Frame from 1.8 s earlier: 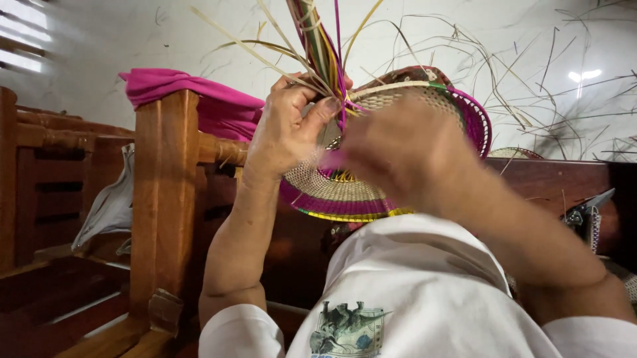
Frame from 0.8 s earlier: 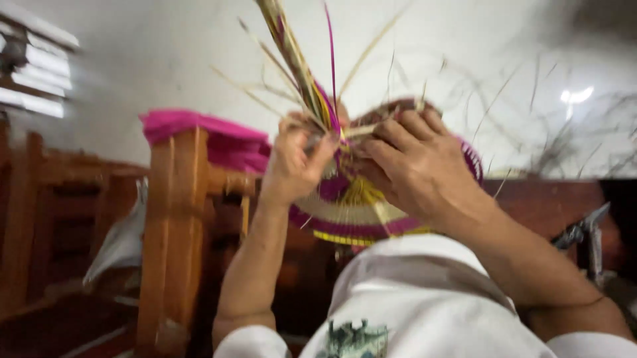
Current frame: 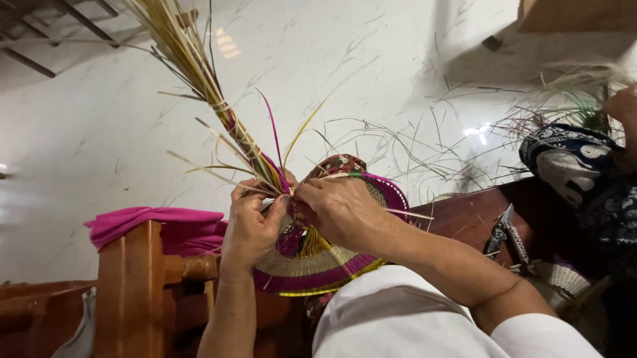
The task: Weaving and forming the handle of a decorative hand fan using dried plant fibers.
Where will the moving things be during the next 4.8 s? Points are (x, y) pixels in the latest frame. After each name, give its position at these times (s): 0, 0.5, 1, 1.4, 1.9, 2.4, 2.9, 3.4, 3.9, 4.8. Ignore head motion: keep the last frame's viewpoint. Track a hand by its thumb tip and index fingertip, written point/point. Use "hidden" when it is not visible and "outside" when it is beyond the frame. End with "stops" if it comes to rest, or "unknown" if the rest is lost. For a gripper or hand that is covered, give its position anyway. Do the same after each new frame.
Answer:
woven purple, yellow and natural fiber hand fan: (304, 229) (307, 231) (289, 209) (287, 207) (309, 216) (310, 209) (311, 208) (293, 204) (314, 211) (306, 197)
left hand: (284, 199)/(279, 200) (280, 200)/(279, 201) (257, 191)/(260, 179) (258, 189)/(261, 169) (279, 194)/(287, 179) (282, 191)/(278, 164) (287, 188)/(290, 177) (286, 183)/(292, 170) (282, 189)/(288, 174) (285, 184)/(289, 173)
right hand: (303, 210)/(307, 209) (290, 210)/(282, 209) (302, 203)/(293, 171) (316, 247)/(310, 223) (302, 188)/(291, 168) (275, 167)/(282, 167) (287, 179)/(278, 168) (300, 222)/(311, 238) (311, 178)/(296, 153) (316, 236)/(324, 241)

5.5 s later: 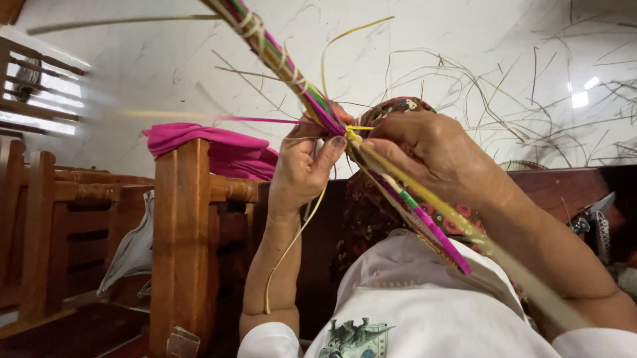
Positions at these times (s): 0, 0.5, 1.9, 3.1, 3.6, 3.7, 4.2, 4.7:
woven purple, yellow and natural fiber hand fan: (373, 167) (377, 168) (379, 171) (332, 157) (314, 182) (315, 180) (316, 180) (325, 188)
left hand: (341, 135)/(350, 125) (365, 132)/(364, 122) (343, 138)/(352, 143) (309, 121)/(320, 109) (292, 140)/(300, 120) (296, 149)/(302, 128) (287, 149)/(295, 128) (303, 154)/(321, 132)
right hand: (369, 141)/(387, 157) (365, 145)/(370, 133) (339, 140)/(325, 136) (333, 143)/(327, 143) (320, 177)/(304, 179) (320, 167)/(309, 155) (315, 164)/(317, 161) (328, 145)/(312, 125)

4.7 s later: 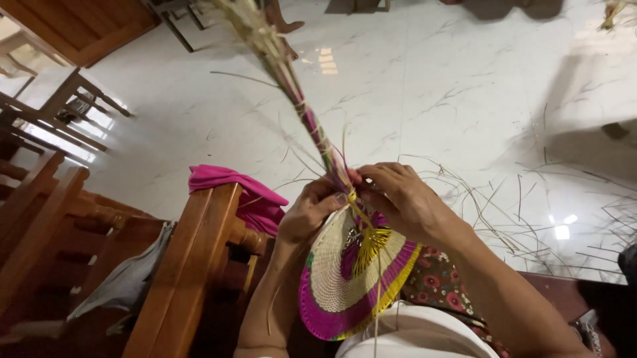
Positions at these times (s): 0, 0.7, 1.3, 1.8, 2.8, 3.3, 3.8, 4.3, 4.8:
woven purple, yellow and natural fiber hand fan: (360, 227) (349, 221) (349, 222) (361, 227) (349, 224) (336, 218) (330, 221) (327, 227) (324, 222)
left hand: (352, 195)/(366, 183) (340, 192)/(344, 185) (339, 197)/(343, 191) (356, 198)/(358, 193) (345, 187)/(346, 185) (337, 191)/(333, 191) (328, 192)/(321, 200) (319, 204)/(320, 205) (315, 199)/(316, 200)
right hand: (368, 194)/(358, 179) (352, 183)/(346, 182) (346, 191)/(341, 189) (356, 173)/(357, 171) (352, 199)/(343, 188) (331, 183)/(323, 179) (315, 181)/(311, 178) (318, 200)/(317, 195) (318, 189)/(316, 186)

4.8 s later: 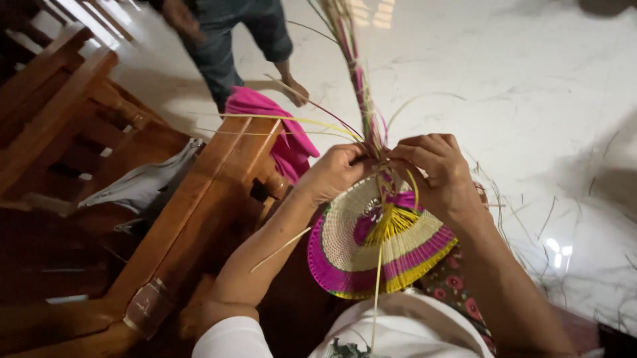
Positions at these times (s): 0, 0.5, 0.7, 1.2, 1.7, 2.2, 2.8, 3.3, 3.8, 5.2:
woven purple, yellow and natural fiber hand fan: (383, 199) (378, 203) (380, 202) (400, 211) (409, 212) (411, 212) (416, 214) (414, 214) (413, 210) (391, 202)
left hand: (378, 170)/(378, 172) (387, 168)/(384, 173) (383, 172)/(379, 176) (393, 184)/(398, 184) (404, 183)/(414, 179) (403, 190)/(406, 187) (410, 186)/(401, 193) (399, 188)/(397, 176) (392, 197)/(396, 192) (378, 186)/(379, 180)
right hand: (390, 162)/(389, 157) (378, 202)/(371, 205) (376, 225)/(371, 228) (399, 201)/(412, 192) (411, 201)/(416, 199) (420, 179)/(416, 154) (423, 195)/(427, 192) (418, 200)/(406, 188) (435, 229)/(415, 237) (395, 166)/(392, 165)

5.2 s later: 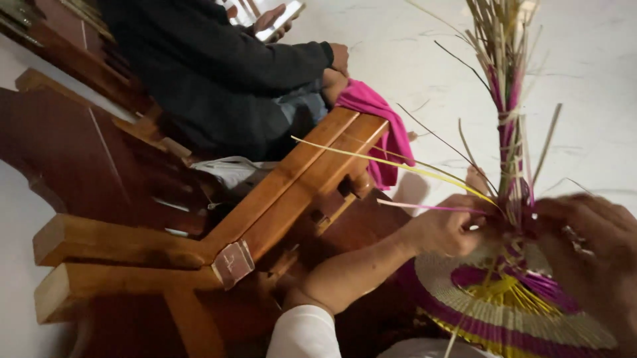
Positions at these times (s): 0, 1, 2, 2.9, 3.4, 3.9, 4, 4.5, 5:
woven purple, yellow and natural fiber hand fan: (513, 254) (452, 240) (542, 261) (594, 299) (599, 300) (623, 304) (616, 305) (624, 304) (633, 306)
left hand: (496, 227)/(500, 222) (454, 216)/(460, 216) (517, 238)/(532, 231) (580, 264)/(590, 263) (569, 264)/(576, 259) (619, 281)/(625, 270) (618, 278)/(628, 272) (607, 275)/(613, 260) (630, 276)/(632, 260)
right hand: (536, 216)/(533, 214) (452, 212)/(451, 201) (575, 290)/(601, 261) (609, 293)/(608, 279) (598, 236)/(596, 235) (628, 294)/outside (625, 297)/(627, 282) outside (630, 310)/outside

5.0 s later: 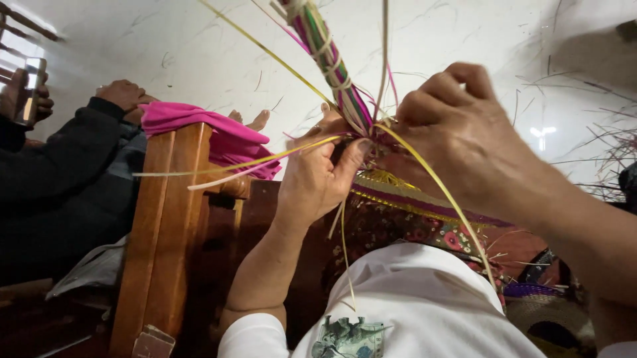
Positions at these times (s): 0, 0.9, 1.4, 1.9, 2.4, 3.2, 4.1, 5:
woven purple, yellow and natural fiber hand fan: (383, 159) (382, 162) (383, 164) (389, 158) (388, 156) (398, 146) (385, 145) (383, 153)
left hand: (364, 141)/(365, 128) (361, 137)/(367, 123) (363, 141)/(368, 134) (368, 138)/(360, 137) (371, 131)/(376, 123) (375, 120)/(374, 132) (372, 125)/(351, 155) (357, 142)/(318, 177)
right hand: (385, 162)/(401, 144) (387, 145)/(380, 134) (396, 122)/(396, 148) (401, 132)/(403, 148) (382, 119)/(376, 105) (422, 124)/(405, 118) (388, 131)/(386, 131) (375, 145)/(382, 136)

